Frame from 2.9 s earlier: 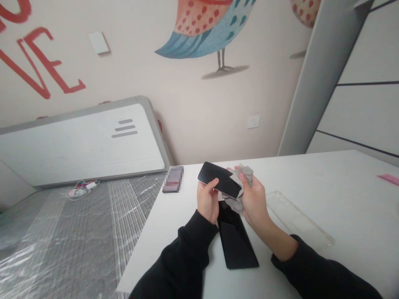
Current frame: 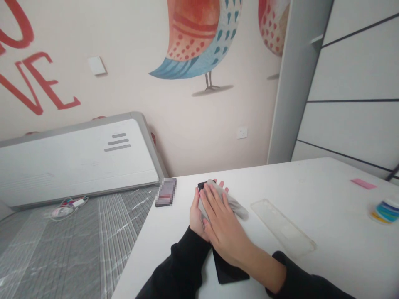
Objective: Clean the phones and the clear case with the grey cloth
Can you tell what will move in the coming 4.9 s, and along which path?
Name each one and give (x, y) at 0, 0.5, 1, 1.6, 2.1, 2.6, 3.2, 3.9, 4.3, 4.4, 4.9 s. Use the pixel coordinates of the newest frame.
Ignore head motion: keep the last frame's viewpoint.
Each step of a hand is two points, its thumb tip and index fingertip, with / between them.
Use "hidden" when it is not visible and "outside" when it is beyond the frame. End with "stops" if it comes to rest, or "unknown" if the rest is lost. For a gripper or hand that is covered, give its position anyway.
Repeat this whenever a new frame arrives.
lavender-backed smartphone: (209, 203) (217, 213) (209, 200) (233, 220) (219, 207) (228, 210) (231, 209) (221, 200) (220, 220) (215, 213) (215, 211)
grey cloth: (224, 201) (216, 198) (219, 224) (239, 220) (232, 233) (234, 228) (237, 222) (233, 220) (229, 192) (229, 197) (225, 193)
left hand: (197, 187)/(214, 179) (207, 187)/(225, 184) (201, 182)/(208, 177) (231, 206)/(216, 179) (218, 191)/(210, 175) (230, 193)/(220, 171) (241, 205)/(231, 181) (223, 194)/(215, 178) (220, 198)/(236, 187) (217, 204)/(226, 186) unknown
right hand: (205, 221)/(198, 191) (213, 197)/(215, 176) (209, 199)/(203, 194) (226, 189)/(209, 187) (220, 192)/(209, 190) unknown

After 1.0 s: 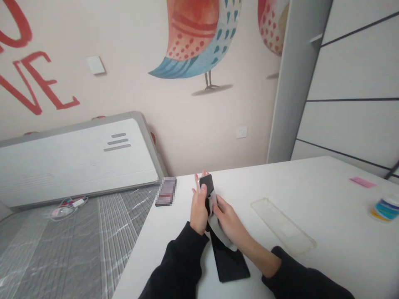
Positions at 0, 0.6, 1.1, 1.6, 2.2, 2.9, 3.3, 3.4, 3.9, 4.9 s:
lavender-backed smartphone: (209, 199) (233, 219) (219, 206) (228, 208) (231, 208) (221, 199) (221, 219) (215, 212) (215, 210) (215, 206)
grey cloth: (219, 223) (240, 219) (232, 232) (234, 226) (237, 221) (233, 218) (229, 190) (229, 196) (226, 191) (221, 184)
left hand: (201, 181)/(208, 176) (231, 205)/(216, 178) (218, 190)/(210, 174) (230, 192)/(220, 170) (242, 204)/(231, 180) (223, 193)/(215, 177) (220, 197)/(236, 186) (217, 203)/(226, 185) unknown
right hand: (210, 198)/(203, 193) (226, 188)/(209, 186) (221, 191)/(209, 189) unknown

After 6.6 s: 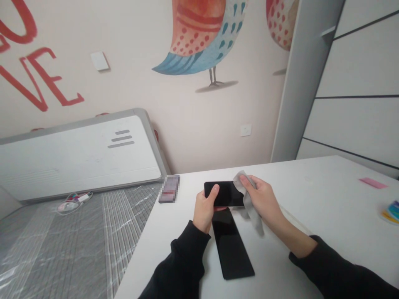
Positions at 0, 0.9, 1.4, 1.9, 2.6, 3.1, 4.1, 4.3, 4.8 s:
lavender-backed smartphone: (224, 194) (221, 186) (219, 181) (215, 202) (206, 201) (219, 223) (228, 211) (222, 210) (227, 214)
grey cloth: (249, 199) (231, 201) (222, 202) (232, 212) (229, 218) (235, 212) (242, 228) (237, 228) (236, 225)

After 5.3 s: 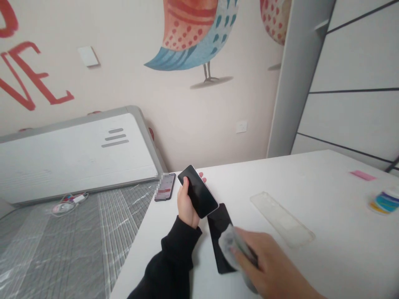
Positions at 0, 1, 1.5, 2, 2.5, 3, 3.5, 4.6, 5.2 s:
lavender-backed smartphone: (198, 192) (248, 208) (248, 223) (238, 222) (239, 225) (240, 226) (237, 237) stops
black smartphone: (221, 235) (228, 241) (217, 232) (217, 234) (216, 238) stops
grey cloth: (236, 252) (287, 245) (285, 264) (252, 228) (254, 234) (257, 241) (262, 245) (257, 193) (213, 186)
clear phone case: (282, 219) (282, 219) (282, 219) (282, 219) (282, 219) (282, 219) (282, 219) (251, 195) (205, 191)
left hand: (187, 176)/(196, 175) (226, 202)/(220, 187) (218, 203)/(223, 200) (228, 214)/(224, 200) (226, 212)/(224, 201) (225, 212)/(223, 202) (225, 212)/(223, 203) (214, 185)/(226, 177) (205, 182)/(219, 175)
right hand: (230, 244)/(230, 250) (251, 210)/(268, 227) (248, 224)/(264, 241) (246, 224)/(245, 228) (245, 226)/(250, 235) (246, 246)/(242, 224) (248, 247)/(260, 245) (244, 191)/(241, 181) (199, 206)/(205, 180)

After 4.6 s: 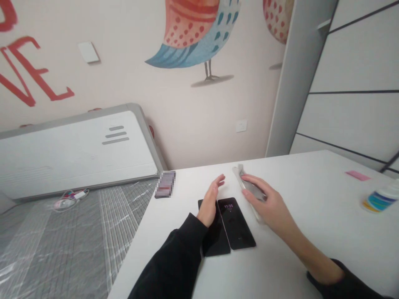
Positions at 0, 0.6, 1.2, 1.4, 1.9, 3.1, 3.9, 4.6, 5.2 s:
grey cloth: (254, 190) (211, 183) (208, 186) (198, 198) (217, 185) (208, 208) (208, 196) (211, 191) (220, 203)
clear phone case: (248, 191) (205, 187) (201, 189) (197, 186) (211, 195) (209, 188) (211, 187) (207, 186) (203, 186)
left hand: (213, 182)/(225, 175) (204, 179)/(218, 172) (197, 180)/(207, 171) (190, 178)/(199, 171) (201, 180)/(214, 178) (197, 176)/(213, 170) (199, 175)/(213, 171) (197, 179)/(207, 169) (199, 176)/(200, 179)
right hand: (242, 188)/(239, 179) (198, 202)/(204, 177) (193, 213)/(204, 179) (195, 238)/(195, 198) (208, 211)/(206, 187) (209, 222)/(197, 210) (212, 203)/(202, 193) (208, 212)/(205, 187) (216, 199)/(214, 199)

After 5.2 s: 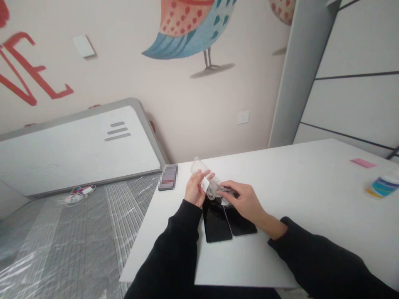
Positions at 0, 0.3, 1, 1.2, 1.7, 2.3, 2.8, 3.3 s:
grey cloth: (221, 193) (237, 178) (225, 181) (219, 190) (228, 189) (227, 195) (222, 189) (223, 184)
clear phone case: (204, 177) (203, 173) (221, 190) (212, 180) (220, 194) (220, 190) (223, 200) (219, 186)
left hand: (200, 168)/(202, 171) (195, 168)/(193, 171) (220, 180)/(217, 169) (216, 176)/(213, 170) (224, 183)/(222, 177) (226, 184)/(224, 175) (217, 176)/(221, 173) (212, 171)/(223, 162)
right hand: (218, 190)/(216, 189) (233, 175)/(235, 176) (220, 189)/(216, 173) (219, 190)/(217, 185) (229, 175)/(226, 181) (236, 191)/(225, 173) (223, 190)/(216, 179) (222, 190)/(225, 167)

